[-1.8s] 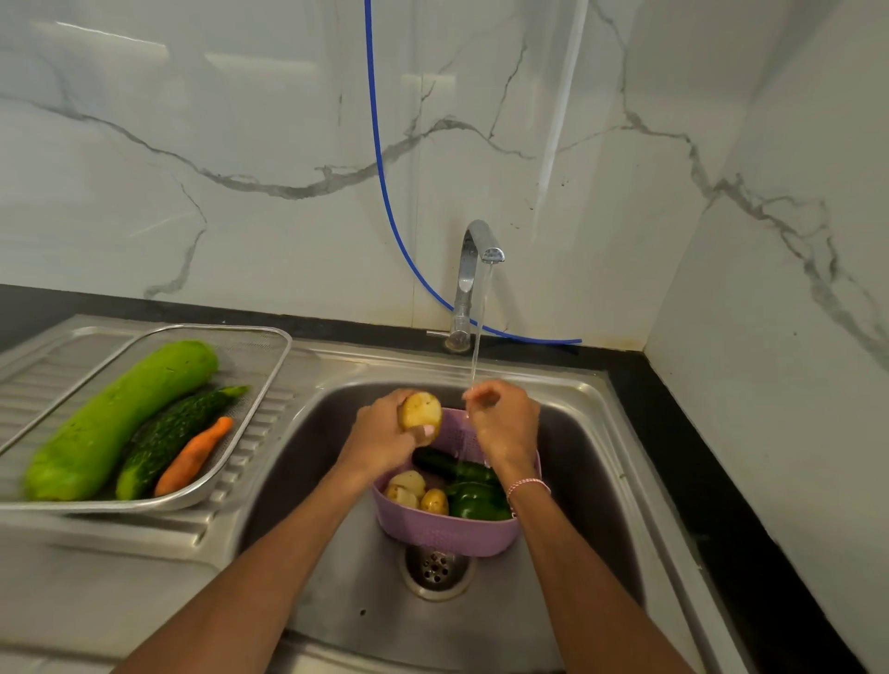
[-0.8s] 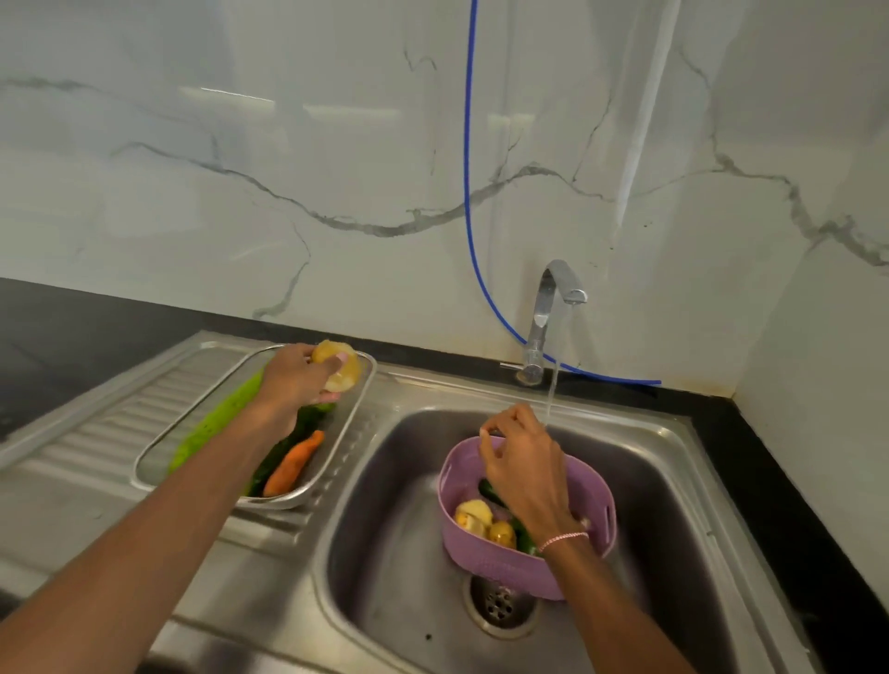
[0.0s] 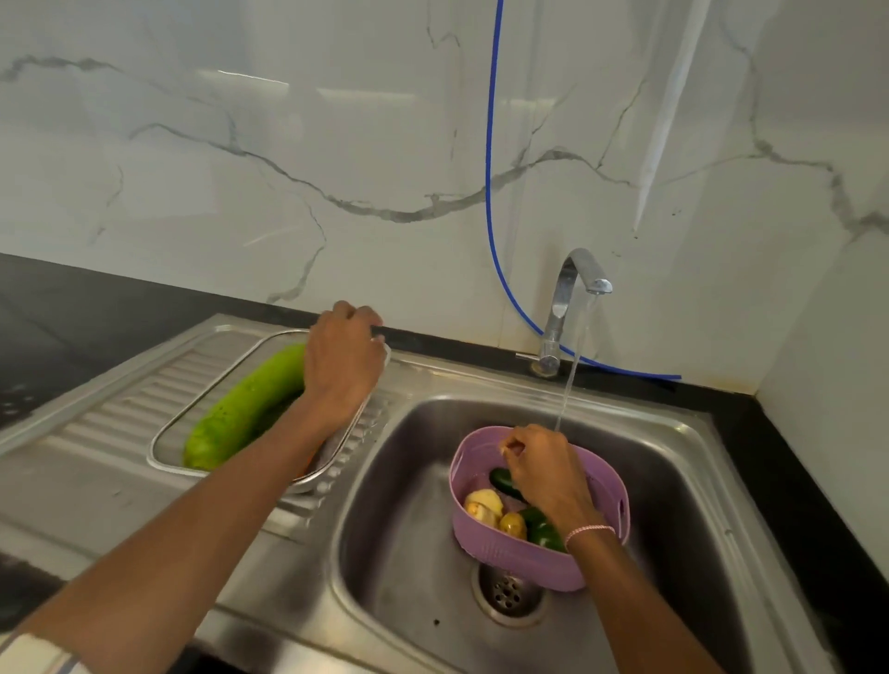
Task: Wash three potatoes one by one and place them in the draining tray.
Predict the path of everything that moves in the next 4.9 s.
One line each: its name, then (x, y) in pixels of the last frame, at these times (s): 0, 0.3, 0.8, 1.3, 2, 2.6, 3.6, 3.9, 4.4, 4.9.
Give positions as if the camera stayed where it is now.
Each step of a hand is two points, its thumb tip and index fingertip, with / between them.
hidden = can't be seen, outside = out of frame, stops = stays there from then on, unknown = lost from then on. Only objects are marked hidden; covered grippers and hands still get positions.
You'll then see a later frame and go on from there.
large patchy yellow potato: (513, 525) (510, 518) (527, 491) (538, 444) (541, 433) (539, 436) (543, 435) (544, 428) (535, 426) (536, 420)
left hand: (376, 338)/(376, 324) (496, 420)/(501, 426) (518, 441)/(523, 450) (539, 436)/(543, 433) (530, 418)/(541, 417) (521, 406)/(547, 419) (533, 422)/(543, 402) (549, 422)/(543, 384) (524, 401)/(535, 402) (541, 405)/(551, 423)
right hand: (508, 451)/(506, 450) (507, 523)/(492, 507) (536, 468)/(527, 463) (542, 428)/(538, 421) (544, 413)/(541, 416) (520, 430)/(518, 422) (549, 422)/(531, 409) (556, 409)/(534, 405) (524, 430)/(523, 402) (548, 405)/(539, 400)

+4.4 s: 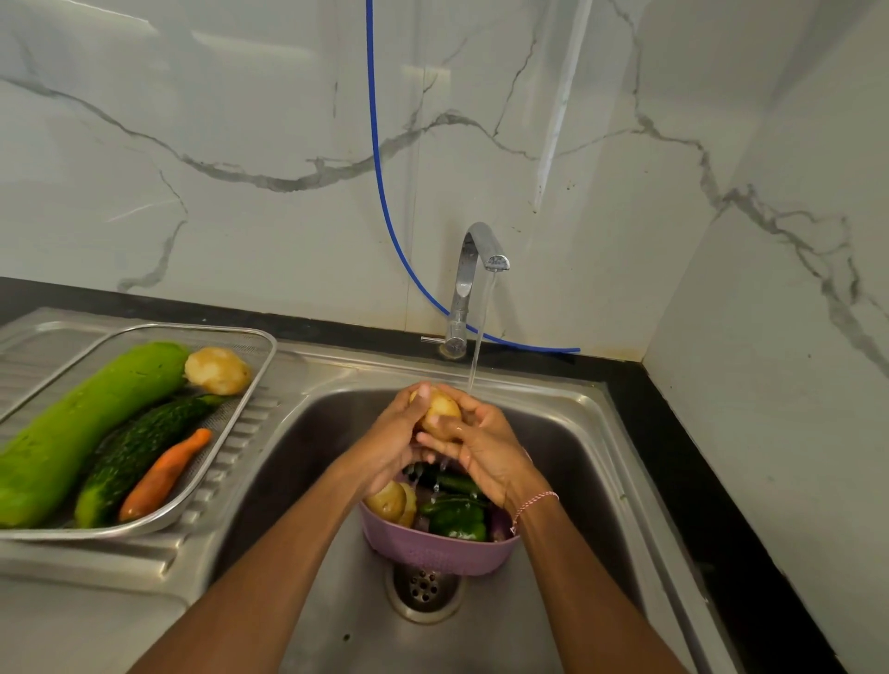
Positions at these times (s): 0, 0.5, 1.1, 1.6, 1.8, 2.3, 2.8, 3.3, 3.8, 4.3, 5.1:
large patchy yellow potato: (442, 414) (442, 408) (458, 414) (468, 426) (461, 440) (453, 442) (447, 429) (456, 416) (436, 433) (404, 405) (398, 422)
left hand: (429, 389)/(442, 388) (447, 391)/(458, 408) (448, 407)/(459, 419) (473, 421)/(475, 423) (461, 418)/(470, 439) (462, 426)/(472, 439) (442, 402)/(470, 453) (452, 401)/(468, 430) (435, 402)/(434, 436) (407, 381)/(405, 379) (392, 403)/(389, 416)
right hand: (430, 420)/(430, 389) (455, 390)/(445, 385) (465, 397)/(458, 389) (491, 398)/(470, 401) (466, 409)/(451, 408) (470, 412)/(451, 418) (453, 408)/(447, 398) (478, 396)/(461, 396) (436, 445)/(441, 425) (475, 411)/(472, 406) (425, 424)/(421, 420)

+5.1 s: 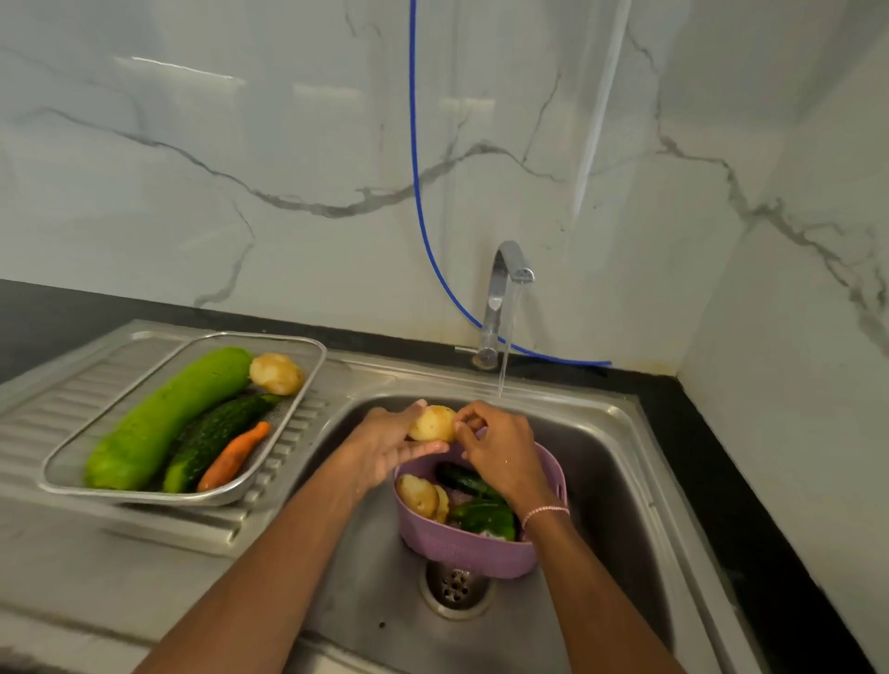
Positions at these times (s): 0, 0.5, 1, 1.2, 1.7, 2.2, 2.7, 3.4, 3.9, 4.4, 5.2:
large patchy yellow potato: (433, 425) (328, 363) (279, 389) (276, 400) (271, 403) stops
oblong yellow potato: (417, 495) (417, 495) (417, 495) (408, 494) (416, 496) (486, 438) (489, 440) (484, 433) (480, 433) (481, 422) (480, 416)
left hand: (428, 407)/(425, 420) (316, 346)/(327, 355) (265, 370)/(265, 400) (263, 393)/(256, 395) (293, 353)/(307, 347) (470, 425)/(482, 428) (483, 422)/(493, 416) (470, 426)/(482, 409) (478, 426)/(484, 410) (471, 407)/(485, 423) (481, 413)/(485, 410)
right hand: (458, 427)/(454, 424) (387, 411)/(376, 381) (430, 474)/(416, 464) (424, 507)/(407, 478) (427, 505)/(421, 485) (495, 430)/(487, 428) (487, 424)/(484, 428) (492, 425)/(483, 418) (485, 428)/(474, 418) (478, 414)/(472, 412) (499, 413)/(490, 406)

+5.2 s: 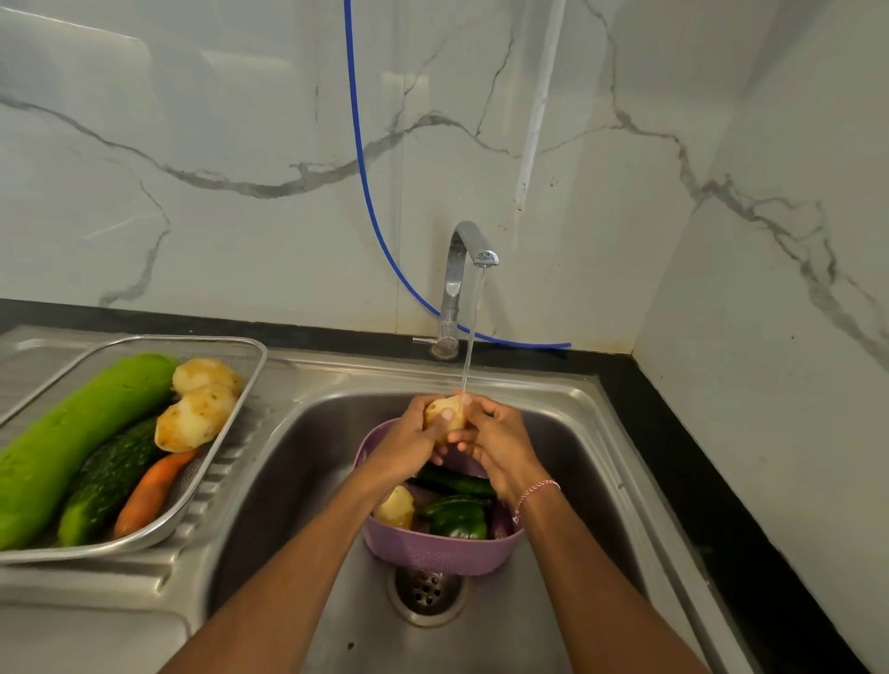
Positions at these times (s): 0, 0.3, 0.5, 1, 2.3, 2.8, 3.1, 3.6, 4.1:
left hand: (445, 407)/(447, 402) (431, 395)/(444, 399) (433, 395)/(446, 397) (461, 414)/(458, 397) (441, 404)/(443, 394) (452, 416)/(445, 402) (446, 406)/(449, 412) (436, 400)/(443, 410) (430, 400)/(431, 415)
right hand: (463, 405)/(453, 398) (441, 414)/(438, 395) (449, 409)/(437, 386) (466, 401)/(447, 407) (457, 402)/(443, 402) (450, 399)/(438, 400) (457, 394)/(437, 421) (458, 392)/(441, 419) (451, 405)/(434, 422)

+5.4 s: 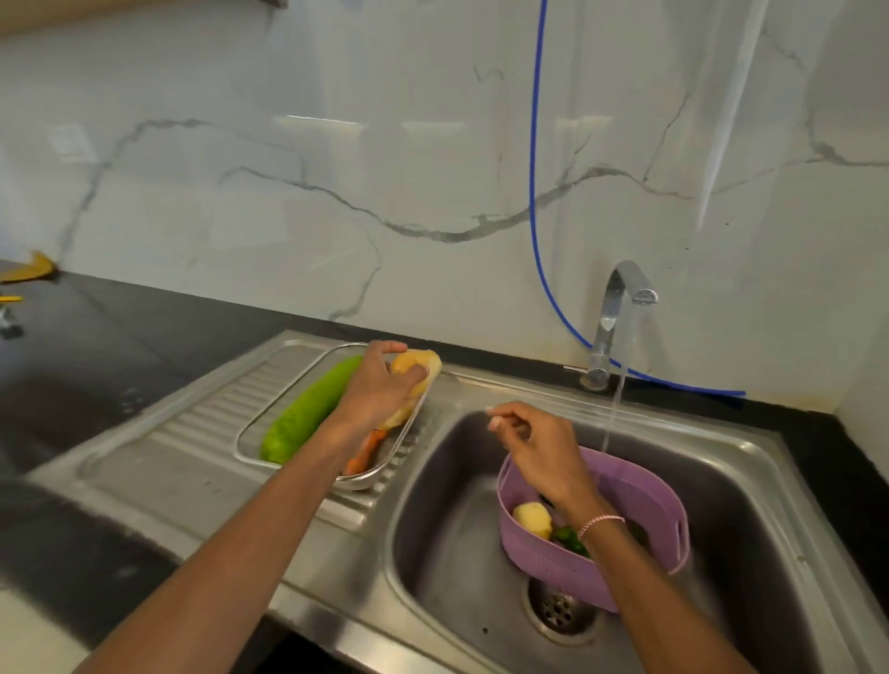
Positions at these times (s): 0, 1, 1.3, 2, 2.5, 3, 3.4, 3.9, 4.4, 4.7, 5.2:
oblong yellow potato: (413, 367) (361, 387) stops
yellow potato: (532, 520) (532, 519) (532, 517) (595, 468) (597, 467) (602, 458) (604, 464) (603, 450) (601, 467) stops
left hand: (424, 367)/(407, 352) (505, 403)/(520, 398) (514, 457)/(524, 451) (580, 456)/(589, 457) (589, 466)/(597, 457) (594, 458)/(602, 438) (603, 471)/(603, 436) (593, 454)/(593, 441) (598, 477)/(598, 453) (573, 452)/(590, 445) (580, 447)/(589, 447)
right hand: (497, 421)/(488, 417) (542, 532)/(532, 515) (525, 524)/(532, 519) (581, 461)/(584, 448) (601, 457)/(592, 446) (605, 447)/(595, 437) (615, 433)/(593, 442) (586, 456)/(598, 423) (610, 433)/(596, 441) (595, 461)/(589, 444) (600, 451)/(587, 441)

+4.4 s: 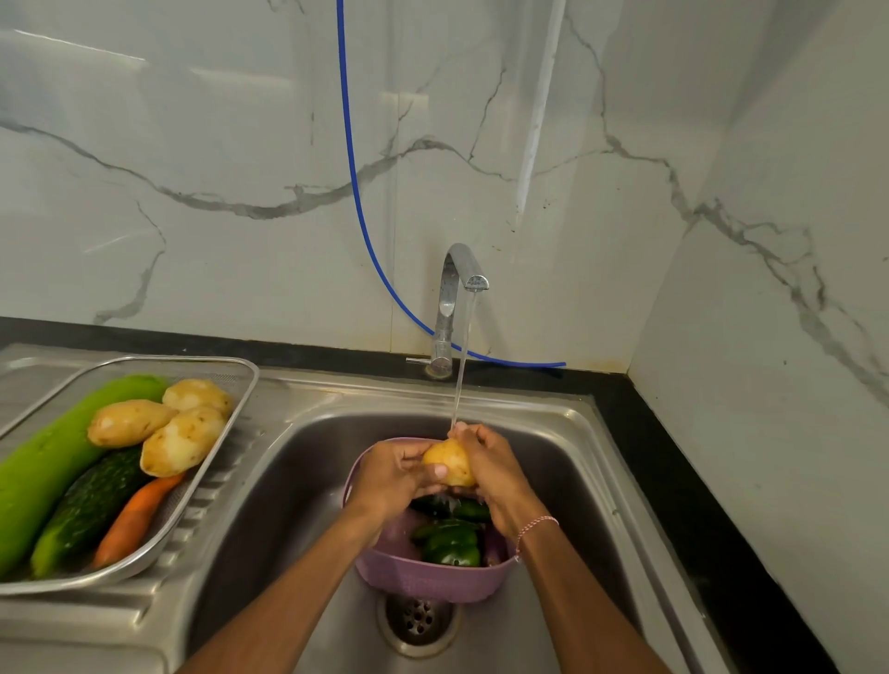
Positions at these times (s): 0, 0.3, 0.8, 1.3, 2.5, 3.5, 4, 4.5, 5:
yellow potato: (449, 463) (442, 464) (447, 465) (448, 463) (433, 455) (447, 443) (452, 454) (449, 447) (445, 457)
left hand: (446, 473)/(445, 447) (421, 451)/(437, 441) (427, 445)/(436, 443) (430, 443)/(441, 448) (414, 435)/(433, 438) (449, 445)/(448, 466) (446, 458)/(439, 420) (438, 447)/(454, 445) (429, 441)/(441, 440)
right hand: (455, 425)/(443, 434) (442, 458)/(436, 439) (447, 445)/(434, 436) (447, 440)/(427, 435) (432, 443)/(419, 432) (459, 410)/(436, 411) (460, 431)/(441, 434) (438, 442)/(445, 435) (449, 440)/(431, 450)

